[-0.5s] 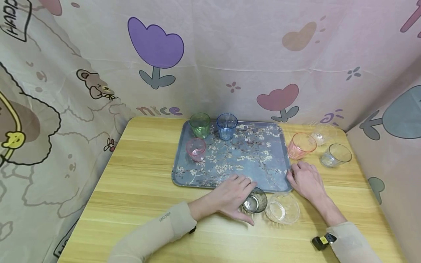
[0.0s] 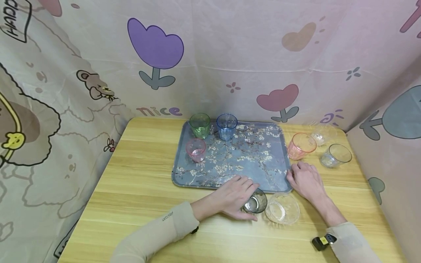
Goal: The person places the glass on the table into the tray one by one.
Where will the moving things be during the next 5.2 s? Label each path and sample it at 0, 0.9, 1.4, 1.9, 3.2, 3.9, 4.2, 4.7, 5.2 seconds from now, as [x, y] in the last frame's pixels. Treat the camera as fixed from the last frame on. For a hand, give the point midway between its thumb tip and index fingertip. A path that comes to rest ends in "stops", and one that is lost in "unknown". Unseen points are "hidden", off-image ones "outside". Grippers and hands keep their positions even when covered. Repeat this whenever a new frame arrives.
smoky gray glass: [255, 202] [253, 199] [250, 196] [243, 183] [223, 150] [224, 149] [226, 150] stops
left hand: [255, 204] [252, 200] [249, 198] [242, 185] [220, 150] [221, 149] [221, 150] stops

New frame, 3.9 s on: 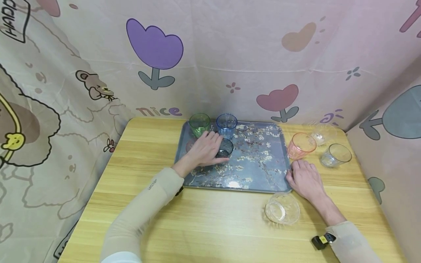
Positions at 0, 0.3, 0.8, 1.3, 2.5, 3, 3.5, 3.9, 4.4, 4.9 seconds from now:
left hand: [221, 149] [221, 150] [224, 150] [223, 151] [210, 148] [190, 148] [175, 148] [173, 159] [171, 165] [170, 164]

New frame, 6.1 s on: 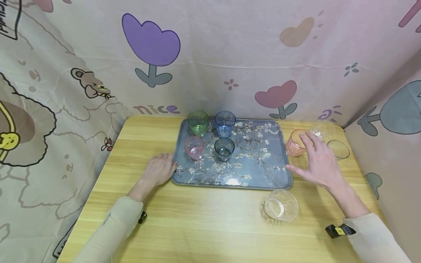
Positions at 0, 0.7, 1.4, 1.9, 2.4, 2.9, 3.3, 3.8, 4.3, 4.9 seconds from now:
tall peach-pink glass: [297, 142] [297, 142] [299, 142] [298, 142] [299, 142] [298, 137] [292, 132] [278, 128] [264, 124] [254, 124]
right hand: [291, 152] [299, 138] [300, 137] [299, 138] [298, 139] [298, 135] [290, 131] [276, 128] [261, 123] [250, 122]

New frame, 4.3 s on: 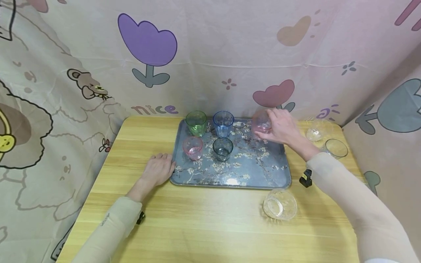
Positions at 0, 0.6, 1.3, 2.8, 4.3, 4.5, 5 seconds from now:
tall peach-pink glass: [262, 123] [252, 124] [246, 125] stops
right hand: [259, 122] [249, 122] [244, 122] [257, 117] [270, 165] [271, 176] [268, 199]

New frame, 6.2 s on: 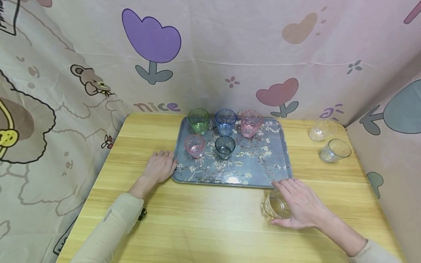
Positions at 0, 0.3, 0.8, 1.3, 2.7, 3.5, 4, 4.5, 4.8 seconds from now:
clear textured glass: [280, 205] [279, 204] [279, 203] [279, 196] [276, 156] [275, 138] [273, 132] [273, 126] [274, 125]
right hand: [269, 204] [269, 203] [269, 202] [269, 194] [270, 153] [272, 137] [270, 130] [270, 125] [269, 123]

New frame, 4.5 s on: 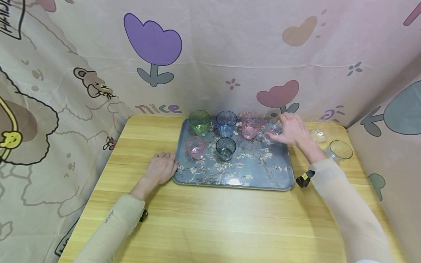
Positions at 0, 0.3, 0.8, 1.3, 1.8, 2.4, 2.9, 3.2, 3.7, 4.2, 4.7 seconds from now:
right hand: [271, 126] [270, 124] [270, 125] [270, 122] [270, 125] [270, 121] [278, 124] [287, 127] [306, 131] [325, 136] [333, 143]

